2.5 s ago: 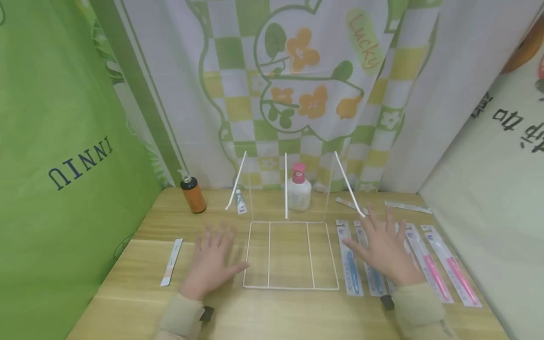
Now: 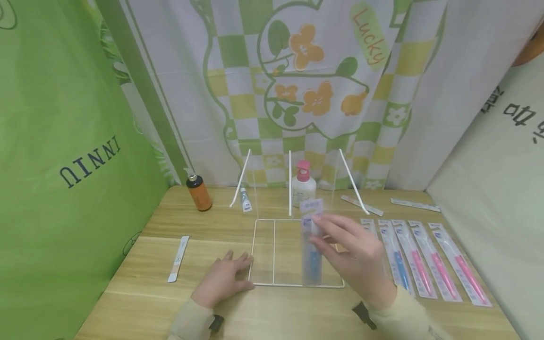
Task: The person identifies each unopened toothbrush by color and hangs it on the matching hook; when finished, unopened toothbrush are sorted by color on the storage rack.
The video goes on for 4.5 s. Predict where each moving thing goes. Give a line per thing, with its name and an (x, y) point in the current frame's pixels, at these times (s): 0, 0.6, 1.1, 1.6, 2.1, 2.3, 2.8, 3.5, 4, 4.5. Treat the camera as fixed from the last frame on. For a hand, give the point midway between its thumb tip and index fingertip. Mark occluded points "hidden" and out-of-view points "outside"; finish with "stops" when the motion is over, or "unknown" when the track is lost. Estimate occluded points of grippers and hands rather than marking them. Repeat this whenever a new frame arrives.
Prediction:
packaged blue toothbrush: (312, 244) (295, 242) (293, 232) (291, 199) (290, 184) stops
packaged blue toothbrush: (370, 231) (370, 231) (370, 231) (370, 231) (370, 231) (370, 231) (370, 231) (370, 231) (370, 231) (375, 257)
right hand: (318, 229) (297, 233) (295, 220) (297, 184) (292, 171) (293, 171) (293, 170) (318, 183) (357, 203) (369, 223)

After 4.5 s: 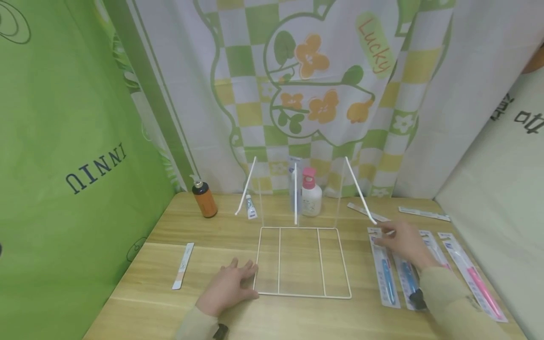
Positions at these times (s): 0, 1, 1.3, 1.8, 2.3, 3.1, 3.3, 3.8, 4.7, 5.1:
packaged blue toothbrush: (384, 267) (386, 267) (386, 265) (370, 252) (350, 251) (321, 263) (314, 262) (305, 254) (298, 206) (297, 198)
right hand: (376, 232) (379, 237) (378, 232) (366, 221) (344, 224) (319, 244) (312, 246) (304, 239) (304, 195) (303, 185)

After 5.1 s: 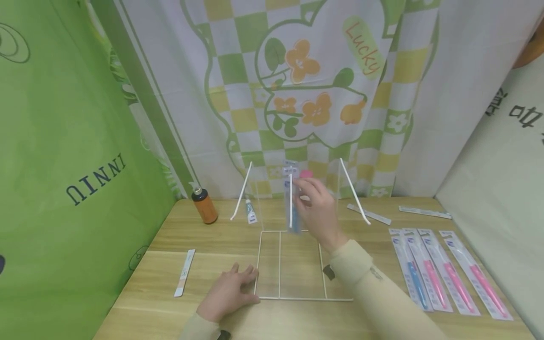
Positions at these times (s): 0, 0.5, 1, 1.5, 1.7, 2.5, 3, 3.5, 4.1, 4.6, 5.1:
packaged blue toothbrush: (411, 269) (411, 269) (411, 269) (411, 269) (411, 269) (411, 269) (411, 270) (411, 269) (411, 268) (397, 254) (360, 253)
right hand: (299, 188) (298, 186) (298, 186) (302, 190) (311, 193) (378, 206) (401, 234) (403, 240) (402, 236) (392, 223) (359, 226)

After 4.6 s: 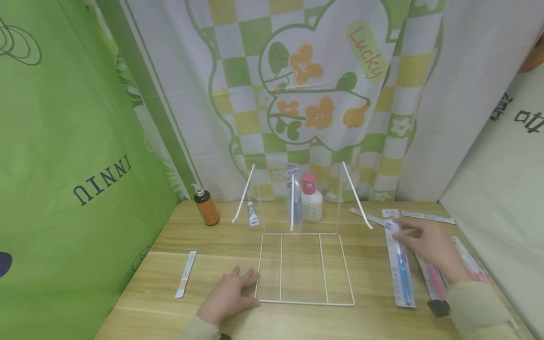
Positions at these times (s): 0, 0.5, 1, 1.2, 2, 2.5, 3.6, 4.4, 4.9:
packaged blue toothbrush: (399, 259) (360, 257) (320, 259) (309, 263) (295, 249) (293, 222) (294, 210) stops
right hand: (395, 227) (361, 230) (325, 240) (312, 245) (300, 235) (301, 211) (299, 198) (306, 201) (338, 206)

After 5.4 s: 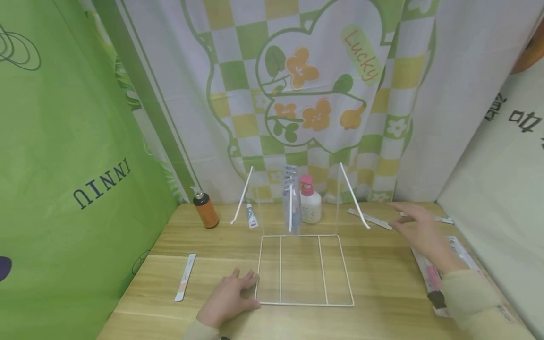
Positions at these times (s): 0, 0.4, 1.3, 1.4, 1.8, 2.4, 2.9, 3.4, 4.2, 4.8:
packaged pink toothbrush: (428, 274) (430, 275) (431, 274) (431, 275) (427, 268) (407, 253) (389, 269) (373, 269) (349, 231) (342, 203)
right hand: (390, 213) (417, 235) (420, 243) (420, 243) (417, 233) (407, 224) (393, 247) (378, 248) (356, 219) (347, 191)

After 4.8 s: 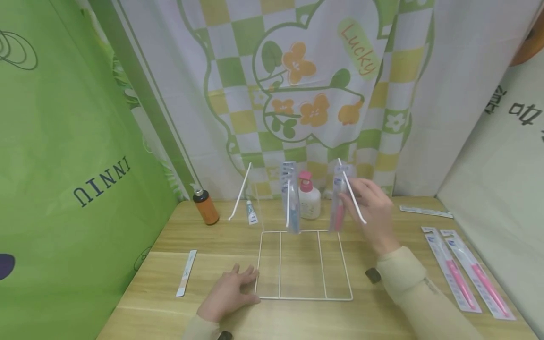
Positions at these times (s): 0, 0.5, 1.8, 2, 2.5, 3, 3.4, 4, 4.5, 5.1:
packaged pink toothbrush: (340, 199) (338, 191) stops
packaged pink toothbrush: (451, 269) (451, 269) (451, 269) (451, 269) (451, 269) (448, 268) (448, 268) (453, 270) (441, 260) (430, 249)
right hand: (345, 187) (343, 179) (356, 182) (371, 190) (412, 210) (433, 232) (435, 237) (437, 238) (427, 226) (410, 215)

